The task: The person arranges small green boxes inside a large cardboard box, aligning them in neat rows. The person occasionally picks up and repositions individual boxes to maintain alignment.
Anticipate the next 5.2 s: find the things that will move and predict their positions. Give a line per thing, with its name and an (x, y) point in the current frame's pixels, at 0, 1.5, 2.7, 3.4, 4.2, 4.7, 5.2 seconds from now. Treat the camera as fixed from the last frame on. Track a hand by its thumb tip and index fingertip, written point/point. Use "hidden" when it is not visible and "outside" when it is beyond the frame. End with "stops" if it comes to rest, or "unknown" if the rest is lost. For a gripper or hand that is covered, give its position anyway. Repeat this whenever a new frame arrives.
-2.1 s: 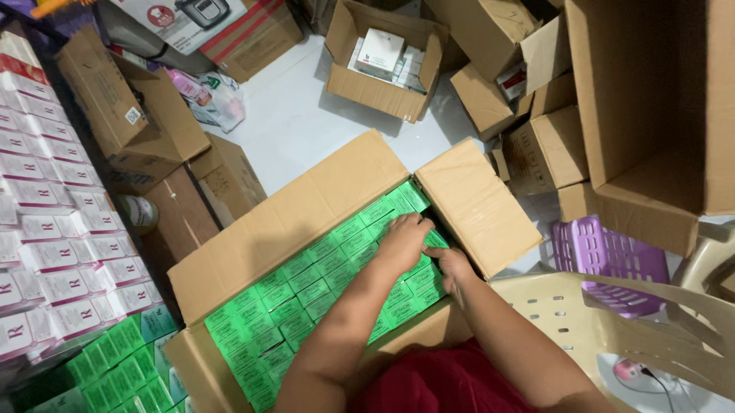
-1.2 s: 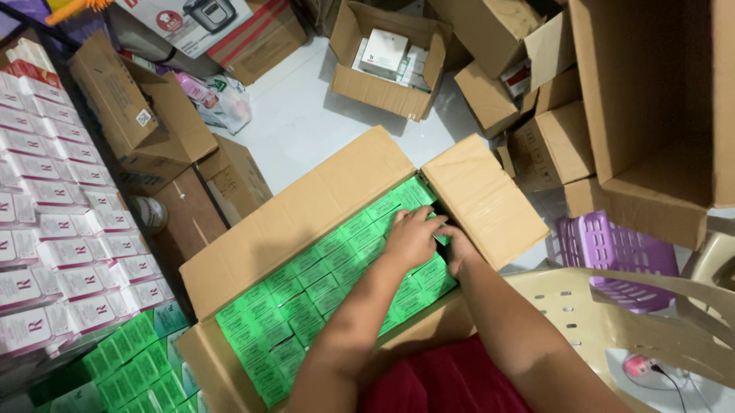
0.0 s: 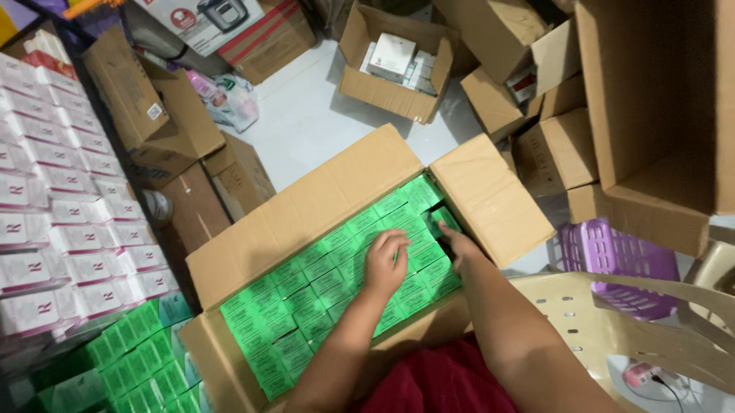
small green box: (443, 219) (397, 318) (420, 304) (409, 298) (348, 392) (400, 348) (475, 223)
small green box: hidden hidden hidden (207, 404) outside (368, 341) (353, 326)
left hand: (405, 246)/(408, 242) (378, 325)/(382, 320) outside (230, 399)/outside (354, 410)/(322, 395) (384, 363)/(369, 321) (359, 335)/(349, 306)
right hand: (438, 220)/(435, 231) (417, 317)/(412, 301) (410, 302)/(410, 297) (410, 295)/(411, 290) (369, 410)/(333, 403) (423, 346)/(404, 324) (485, 230)/(488, 204)

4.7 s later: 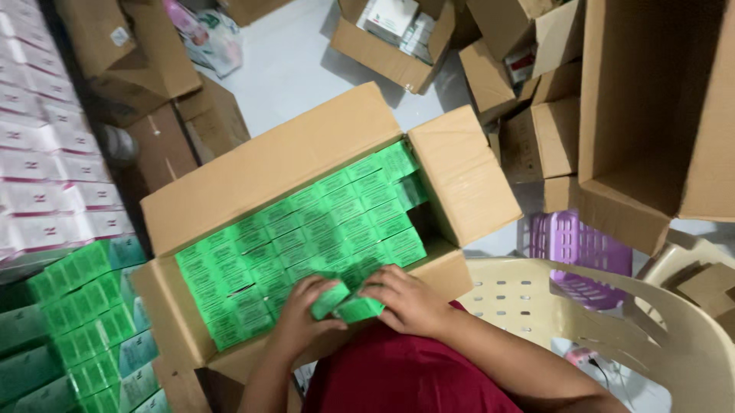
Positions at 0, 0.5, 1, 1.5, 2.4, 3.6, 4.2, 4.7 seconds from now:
small green box: (361, 309) (452, 196) hidden hidden hidden hidden hidden hidden
small green box: (330, 299) (317, 284) (313, 282) (314, 284) (318, 267) (374, 216) (368, 234) (368, 238)
left hand: (343, 322)/(334, 280) (322, 293)/(315, 264) (316, 296)/(311, 267) (318, 296)/(315, 268) (319, 280)/(317, 254) (363, 228)/(357, 199) (356, 248)/(353, 220) (355, 256)/(351, 230)
right hand: (383, 309)/(368, 285) (460, 203)/(467, 179) (436, 243)/(431, 221) (426, 234)/(427, 225) (416, 234)/(418, 229) (415, 225)/(416, 220) stops

